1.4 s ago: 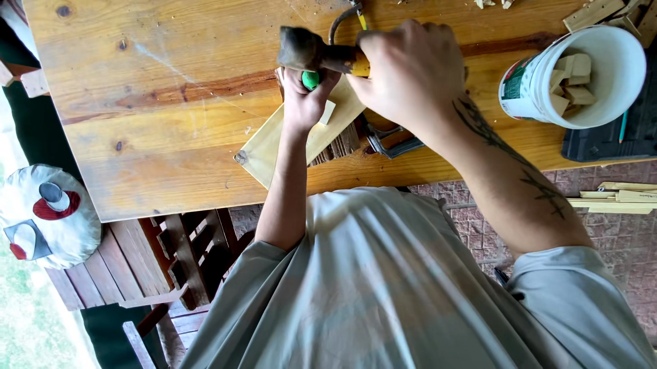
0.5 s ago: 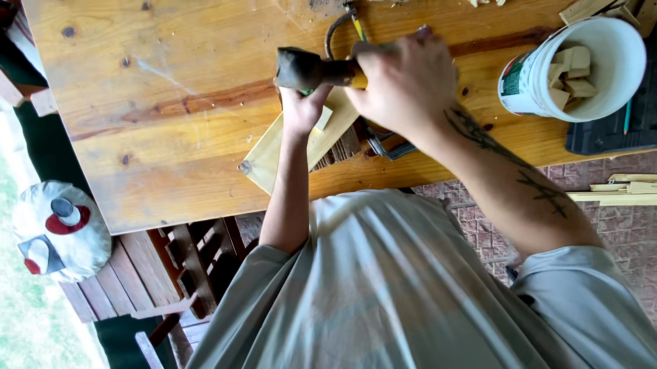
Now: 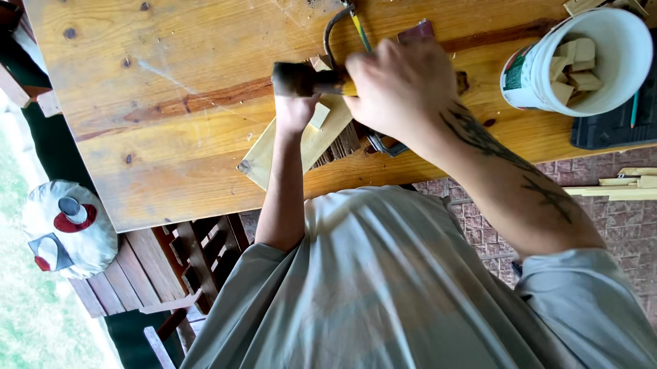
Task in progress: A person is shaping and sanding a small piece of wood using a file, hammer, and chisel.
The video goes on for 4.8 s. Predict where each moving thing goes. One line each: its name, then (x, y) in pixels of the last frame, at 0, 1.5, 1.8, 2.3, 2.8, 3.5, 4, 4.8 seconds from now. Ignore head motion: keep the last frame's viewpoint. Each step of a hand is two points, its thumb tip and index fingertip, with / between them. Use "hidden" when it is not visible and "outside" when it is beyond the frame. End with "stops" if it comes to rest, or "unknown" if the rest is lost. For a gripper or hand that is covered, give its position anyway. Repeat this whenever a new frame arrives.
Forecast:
hammer with yellow handle: (334, 82) (494, 97) (534, 106) (541, 133) (524, 121) (509, 120) (498, 125) (484, 117)
green-handled screwdriver: hidden (385, 99) (447, 102) (468, 111) (462, 112) (460, 113) (453, 115) (444, 117)
small wooden block: (319, 116) (400, 119) (447, 123) hidden hidden hidden hidden (434, 126)
left hand: (321, 79)/(311, 74) (416, 95)/(398, 109) (472, 108)/(460, 113) (484, 121)/(475, 122) (482, 124)/(479, 125) (481, 120)/(481, 111) (478, 121)/(469, 123) (440, 142)/(423, 111)
right hand: (348, 84)/(373, 80) (484, 92)/(504, 121) (521, 106)/(533, 129) (525, 134)/(534, 143) (523, 125)/(534, 132) (508, 128)/(526, 130) (506, 136)/(517, 133) (481, 129)/(495, 123)

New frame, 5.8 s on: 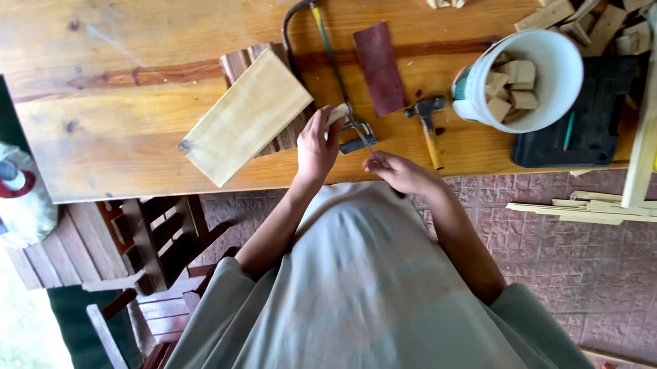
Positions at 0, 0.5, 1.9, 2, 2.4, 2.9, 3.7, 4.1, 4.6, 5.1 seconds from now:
green-handled screwdriver: (374, 156) (323, 134) (291, 106) (288, 108) (288, 108) (288, 113) (306, 100) (263, 84) (232, 75) (242, 77)
small wooden block: (337, 115) (270, 111) (257, 134) (254, 135) (249, 132) (249, 140) (232, 108) (230, 107) (235, 101) (236, 101)
left hand: (341, 120)/(336, 109) (277, 114)/(273, 102) (268, 138)/(268, 126) (265, 137)/(264, 126) (262, 130)/(268, 126) (262, 126)/(266, 122) (249, 108)/(234, 96) (260, 116)/(235, 94) (262, 112)/(247, 89) (258, 110)/(250, 88)
right hand: (366, 168)/(366, 170) (327, 143)/(334, 154) (278, 132)/(280, 120) (274, 133)/(277, 125) (275, 124)/(275, 124) (265, 136)/(263, 123) (315, 117)/(318, 102) (247, 80)/(257, 66) (218, 73)/(218, 57) (228, 81)/(228, 70)

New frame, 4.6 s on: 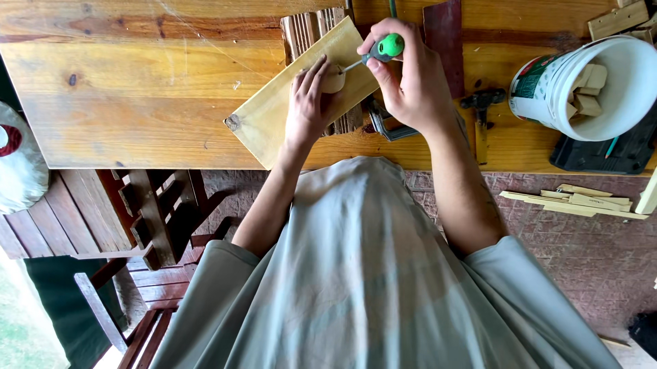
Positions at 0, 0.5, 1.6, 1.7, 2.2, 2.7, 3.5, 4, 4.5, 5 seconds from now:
green-handled screwdriver: (370, 56) (378, 60) (363, 60) (362, 62) (364, 61) (365, 63) (366, 47) (348, 27) (358, 43) (354, 59)
pale rectangular wooden board: (303, 94) (303, 94) (303, 94) (303, 94) (303, 94) (303, 94) (307, 94) (325, 83) (330, 80) (330, 80)
stack of brown wooden slats: (321, 72) (321, 72) (321, 72) (321, 72) (321, 72) (321, 72) (326, 76) (330, 80) (319, 102) (307, 124)
left hand: (340, 90)/(329, 62) (335, 87)/(332, 61) (338, 86)/(331, 60) (338, 86)/(330, 59) (339, 86)/(330, 60) (340, 86)/(330, 60) (318, 112)/(272, 93) (328, 101)/(285, 88) (337, 93)/(317, 70) (363, 86)/(348, 29)
right hand: (371, 56)/(374, 35) (374, 65)/(378, 52) (358, 66)/(361, 52) (357, 66)/(361, 52) (359, 67)/(363, 52) (360, 69)/(362, 54) (346, 60)/(359, 47) (331, 43)/(342, 26) (346, 60)/(347, 45) (339, 73)/(349, 43)

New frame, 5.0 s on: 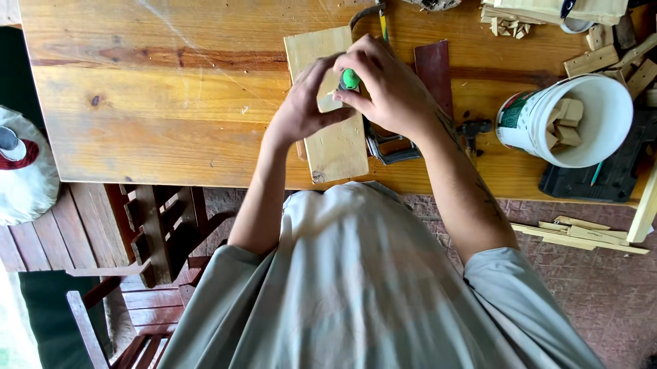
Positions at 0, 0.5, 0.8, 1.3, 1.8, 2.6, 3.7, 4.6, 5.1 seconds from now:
hammer with yellow handle: (471, 148) (471, 148) (477, 149) (502, 136) (443, 63) (407, 74) (423, 51) (435, 60) (421, 68)
green-handled screwdriver: (346, 83) (353, 88) (360, 85) (354, 80) (351, 79) (345, 83) (344, 72) (342, 76) (348, 81)
left hand: (355, 108)/(342, 59) (373, 100)/(373, 95) (384, 103)/(384, 90) (391, 81)/(364, 89) (385, 76)/(358, 88) (379, 79)/(366, 81) (377, 73)/(351, 85) (375, 78)/(354, 89) (379, 82)/(359, 89)
right hand: (333, 94)/(341, 69) (375, 101)/(382, 58) (461, 156)/(488, 154) (483, 151)/(474, 155) (448, 63)/(466, 77) (439, 67)/(450, 69) (447, 67)/(465, 58) (445, 64)/(451, 75) (443, 67)/(458, 79)

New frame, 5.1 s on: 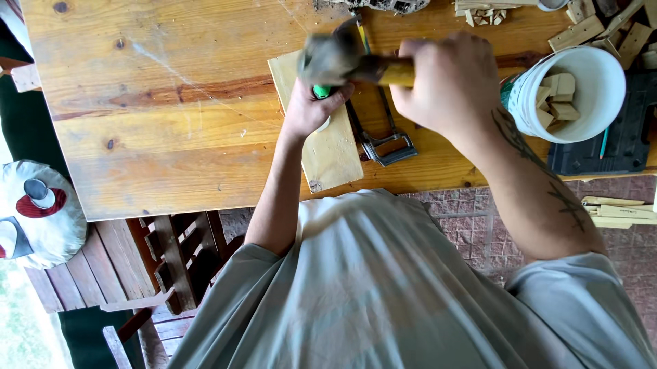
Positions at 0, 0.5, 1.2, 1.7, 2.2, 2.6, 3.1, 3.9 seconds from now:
hammer with yellow handle: (375, 69) (362, 73) (364, 90) (391, 58) (368, 79) (361, 71) (361, 75) (369, 57)
left hand: (350, 87)/(333, 97) (347, 89)/(336, 87) (348, 96)/(335, 92) (348, 90)/(331, 102) (344, 86)/(331, 92) (346, 81)/(336, 83) (339, 81)/(332, 80) (338, 85)/(323, 92)
right hand: (401, 64)/(418, 73) (400, 70)/(414, 73) (395, 79)/(406, 75) (404, 64)/(415, 76) (404, 79)/(413, 72) (402, 78)/(412, 75) (395, 79)/(407, 75) (395, 67)/(413, 78)

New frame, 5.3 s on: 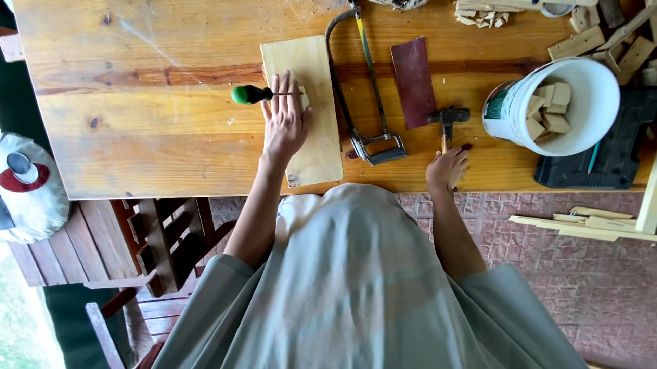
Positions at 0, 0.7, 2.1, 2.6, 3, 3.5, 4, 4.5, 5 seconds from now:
green-handled screwdriver: (266, 94) (344, 150) (357, 107) (342, 117) (344, 122) (344, 123) (341, 116) (391, 107) (420, 120)
small wooden block: (302, 99) (299, 101) (288, 113) (305, 145) (307, 148) (309, 147) (314, 137) (305, 125) (300, 107)
left hand: (312, 106)/(298, 82) (311, 107)/(298, 95) (286, 110)/(285, 110) (300, 126)/(305, 137) (301, 128)/(301, 140) (307, 129)/(302, 137) (309, 125)/(305, 132) (304, 115)/(302, 119) (320, 124)/(297, 89)
right hand: (439, 151)/(457, 149) (335, 158)/(339, 163) (350, 128)/(353, 126) (314, 138)/(320, 141) (316, 138)/(318, 141) (317, 139)/(317, 140) (309, 141)/(320, 137) (384, 118)/(380, 121) (410, 133)/(421, 127)

